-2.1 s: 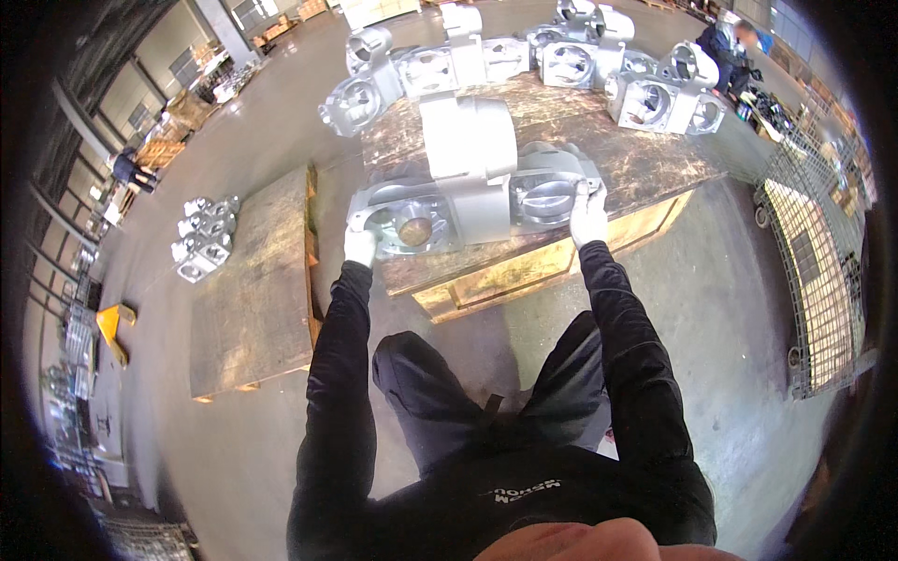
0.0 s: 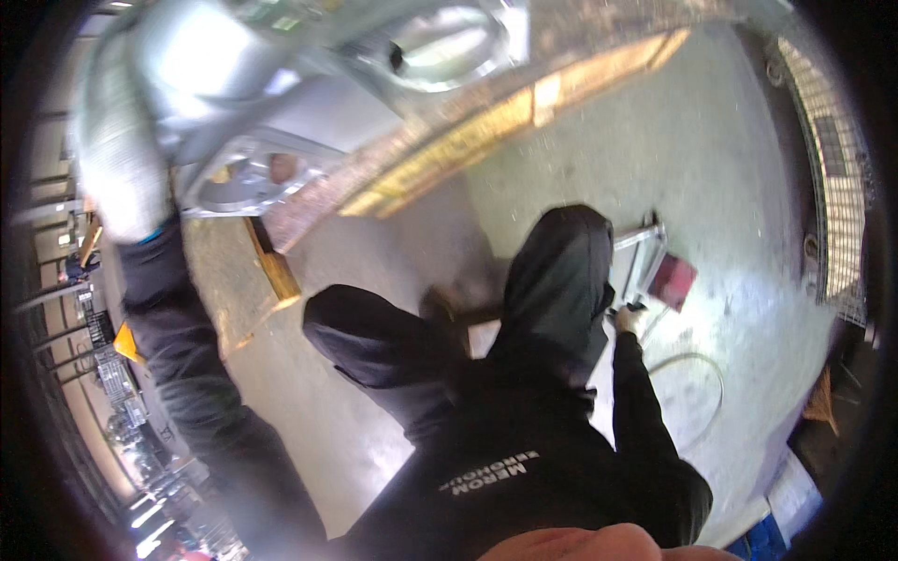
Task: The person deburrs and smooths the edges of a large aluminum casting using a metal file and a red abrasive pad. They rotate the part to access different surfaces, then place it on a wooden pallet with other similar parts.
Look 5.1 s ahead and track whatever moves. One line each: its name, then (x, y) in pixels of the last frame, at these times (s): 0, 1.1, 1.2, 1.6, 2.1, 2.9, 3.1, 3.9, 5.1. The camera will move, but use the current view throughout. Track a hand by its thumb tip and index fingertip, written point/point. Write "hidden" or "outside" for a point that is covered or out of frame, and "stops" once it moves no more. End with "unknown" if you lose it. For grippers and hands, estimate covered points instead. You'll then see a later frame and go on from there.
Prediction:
large aluminum casting: (302, 91) (268, 112) (268, 112) (244, 121) (262, 115) (270, 96) (267, 95) (292, 87) (291, 83)
metal hand file: (634, 307) (405, 98) (410, 75) (405, 3) (459, 35) (488, 3) (512, 21) (524, 3) outside
left hand: (135, 60)/(130, 26) (220, 20)/(179, 1) (225, 28)/(156, 17) (165, 23)/outside (159, 31)/(164, 5) (165, 27)/(166, 5) (163, 13)/outside outside (161, 17)/outside
right hand: (624, 295)/(632, 296) (424, 142)/(408, 61) (425, 117)/(409, 44) (436, 94)/(423, 13) (468, 98)/(467, 30) (497, 57)/(506, 2) (516, 71)/(521, 18) (537, 62)/(534, 3) (552, 4)/outside

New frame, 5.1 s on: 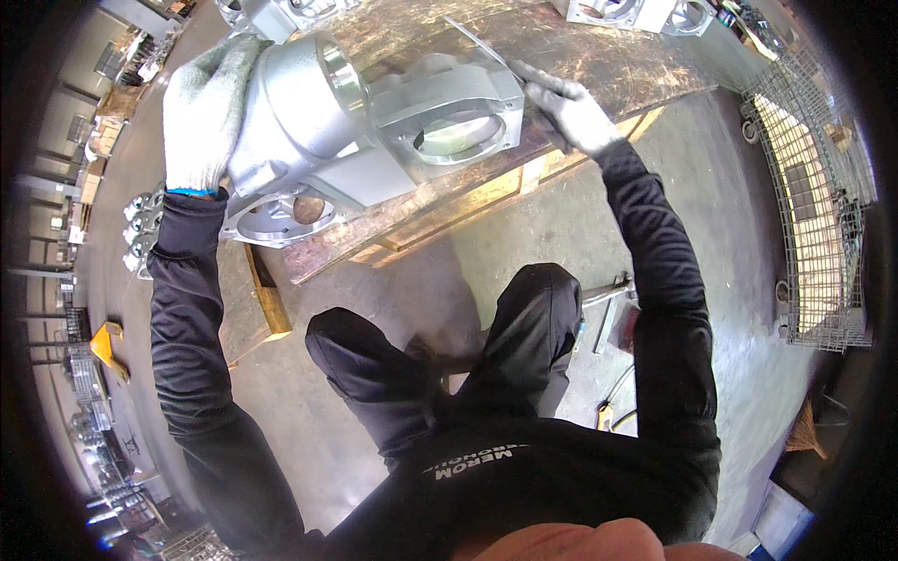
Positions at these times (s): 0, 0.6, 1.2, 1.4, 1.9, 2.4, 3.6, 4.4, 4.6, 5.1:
large aluminum casting: (344, 147) (346, 142) (345, 150) (343, 148) (335, 158) (321, 202) (305, 250) (302, 253) (294, 256) (297, 265)
metal hand file: (508, 66) (509, 69) (515, 72) (491, 53) (499, 51) (526, 62) (533, 81) (429, 104) (442, 120) (389, 110)
left hand: (250, 56)/(248, 37) (229, 71)/(242, 46) (235, 63)/(244, 45) (250, 56)/(254, 43) (259, 57)/(258, 52) (286, 149)/(282, 124) (431, 345)/(429, 329) (409, 332)/(418, 327) (412, 346)/(419, 337) (402, 340)/(412, 338)
right hand: (542, 102)/(529, 81) (537, 99)/(522, 76) (526, 89)/(514, 67) (524, 88)/(506, 65) (526, 75)/(506, 51) (566, 87)/(554, 73) (560, 93)/(557, 80) (456, 125)/(447, 105) (450, 127)/(455, 129) (431, 128)/(443, 138)

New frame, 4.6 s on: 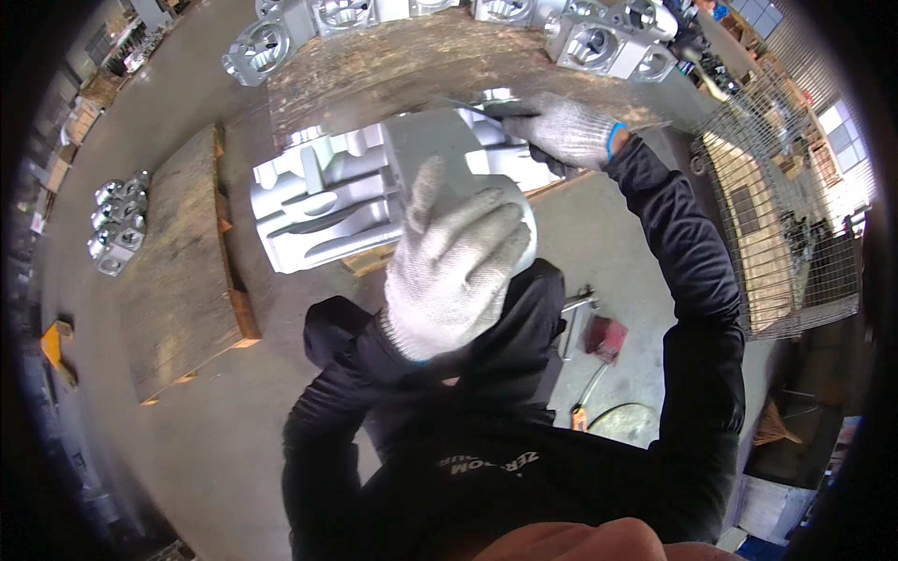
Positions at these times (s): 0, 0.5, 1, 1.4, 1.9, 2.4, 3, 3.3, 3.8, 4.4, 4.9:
large aluminum casting: (407, 175) (418, 177) (420, 140) (408, 135) (406, 131) (405, 125) (410, 122) stops
metal hand file: (491, 118) (451, 104) (489, 102) (444, 140) (442, 135) (449, 120) (451, 115) (453, 125) (454, 117) (461, 85) (470, 76)
left hand: (495, 262)/(524, 234) (487, 257)/(517, 235) (401, 64)/(409, 52) (376, 19)/(388, 16) (371, 19)/(385, 18) (367, 19)/(381, 20) (367, 19)/(383, 20) (370, 18)/(382, 22) (369, 20)/(384, 23) (368, 23)/(384, 24) (365, 23)/(381, 7)
right hand: (502, 122)/(495, 128) (485, 121)/(484, 134) (496, 121)/(486, 103) (439, 171)/(436, 145) (445, 158)/(430, 148) (460, 127)/(448, 136) (454, 128)/(443, 129) (465, 130)/(453, 136) (473, 119)/(454, 124) (481, 99)/(462, 105) (490, 76)/(454, 70)

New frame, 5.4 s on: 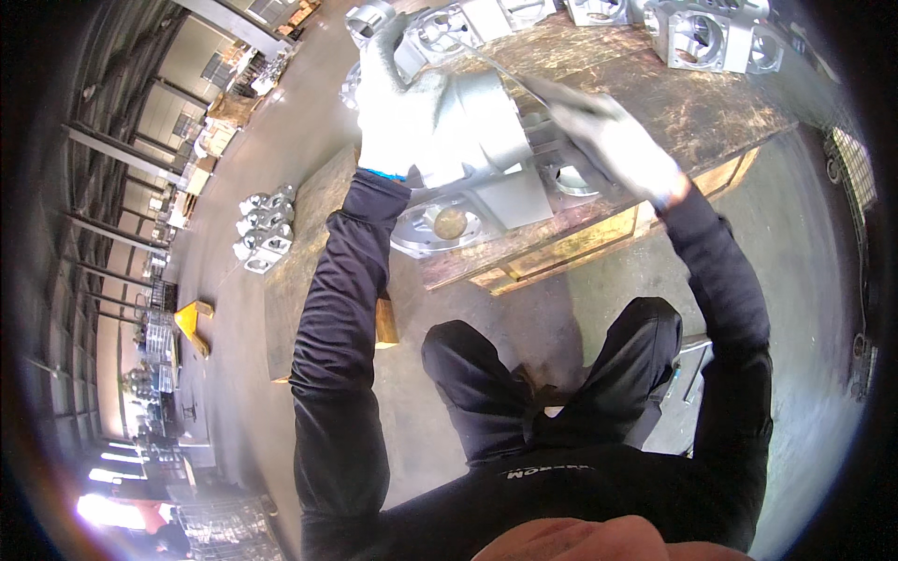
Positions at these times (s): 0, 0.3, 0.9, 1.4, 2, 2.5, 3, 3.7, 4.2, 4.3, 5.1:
metal hand file: (540, 95) (557, 106) (521, 88) (543, 110) (534, 135) (538, 133) (506, 100) (526, 131) (518, 104) (518, 121) (525, 147)
left hand: (435, 70)/(404, 21) (427, 79)/(364, 50) (431, 81)/(402, 55) (441, 70)/(418, 52) (452, 67)/(425, 41) (454, 66)/(424, 34) (455, 60)/(426, 34) (489, 94)/(468, 71) (487, 60)/(463, 43) (472, 45)/(446, 17) (503, 83)/(474, 64)
right hand: (554, 115)/(528, 88) (569, 120)/(540, 87) (554, 119)/(526, 80) (572, 144)/(548, 106) (552, 185)/(545, 134) (557, 169)/(550, 121) (523, 164)/(526, 109) (522, 184)/(532, 141) (516, 171)/(530, 126) (519, 171)/(533, 122) (519, 191)/(534, 145)

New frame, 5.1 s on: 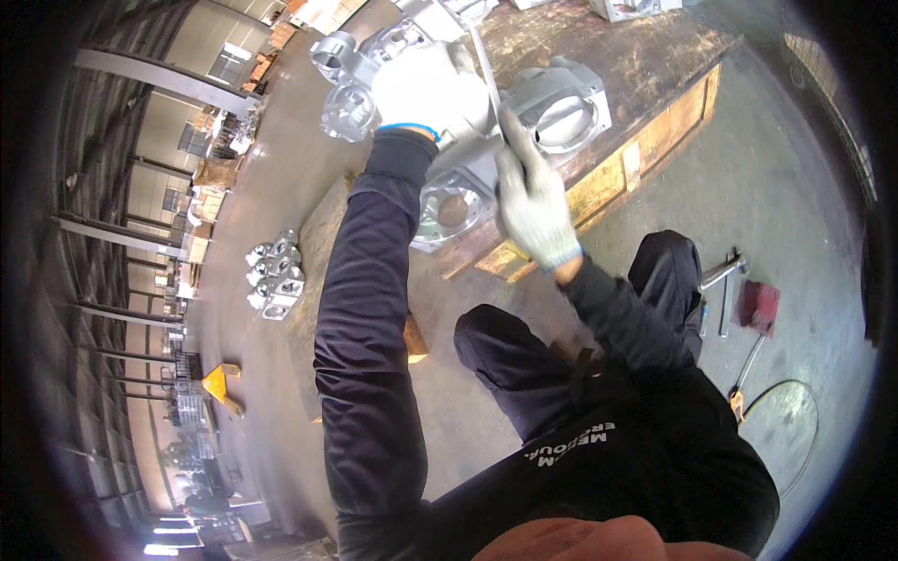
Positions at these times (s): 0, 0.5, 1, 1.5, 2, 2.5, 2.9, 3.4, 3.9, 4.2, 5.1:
metal hand file: (498, 109) (508, 131) (499, 126) (501, 115) (506, 112) (506, 105) (502, 125) (508, 118) (528, 92) (502, 68) (445, 51)
left hand: (465, 64)/(437, 57) (478, 39)/(450, 62) (475, 51)/(443, 44) (478, 36)/(437, 19) (491, 48)/(454, 29) (495, 51)/(462, 34) (512, 38)/(475, 23) (396, 54)/(379, 50) (393, 60)/(378, 55) (386, 58)/(367, 49) (375, 56)/(345, 51)
right hand: (503, 147)/(505, 107) (505, 178)/(510, 141) (500, 181)/(508, 134) (497, 145)/(507, 99) (507, 148)/(513, 113) (505, 151)/(507, 120) (503, 146)/(508, 114) (524, 129)/(515, 138) (531, 90)/(517, 108) (520, 65)/(513, 81) (507, 62)/(470, 45)

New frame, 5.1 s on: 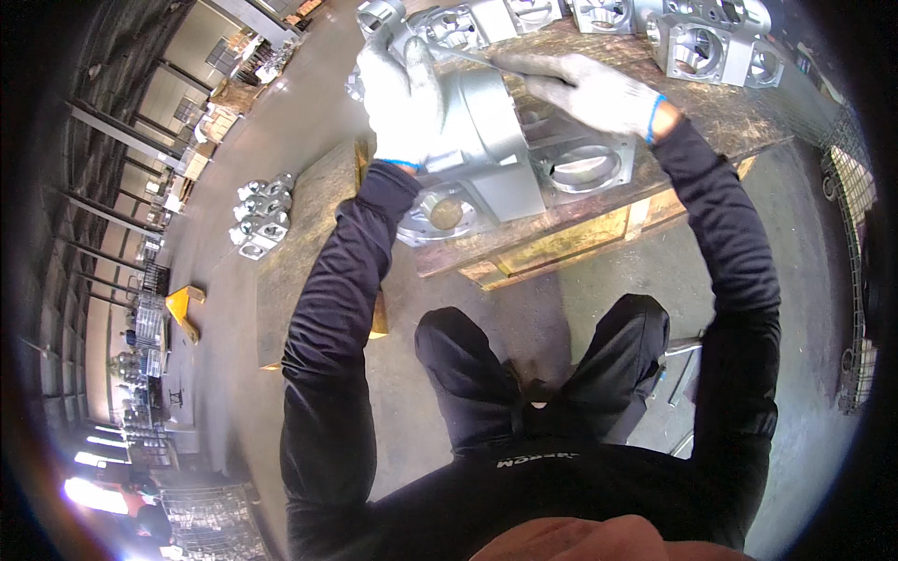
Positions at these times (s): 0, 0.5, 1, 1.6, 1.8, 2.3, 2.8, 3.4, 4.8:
large aluminum casting: (487, 161) (486, 167) (483, 174) (457, 240) stops
metal hand file: (488, 62) (530, 85) (614, 102) (479, 164) (493, 194) (478, 246) (476, 268) (463, 228) (502, 234)
left hand: (414, 46)/(386, 30) (420, 45)/(389, 31) (421, 107)/(438, 106) (513, 305)/(514, 296) (523, 325)/(520, 315) (531, 338)/(528, 319) (535, 335)/(528, 316) (543, 331)/(535, 310) (539, 334)/(529, 315)
right hand: (547, 94)/(515, 63) (568, 122)/(546, 86) (632, 154)/(640, 93) (498, 151)/(492, 126) (503, 182)/(492, 160) (513, 227)/(498, 205) (527, 303)/(489, 252) (523, 278)/(483, 234) (560, 268)/(522, 222)

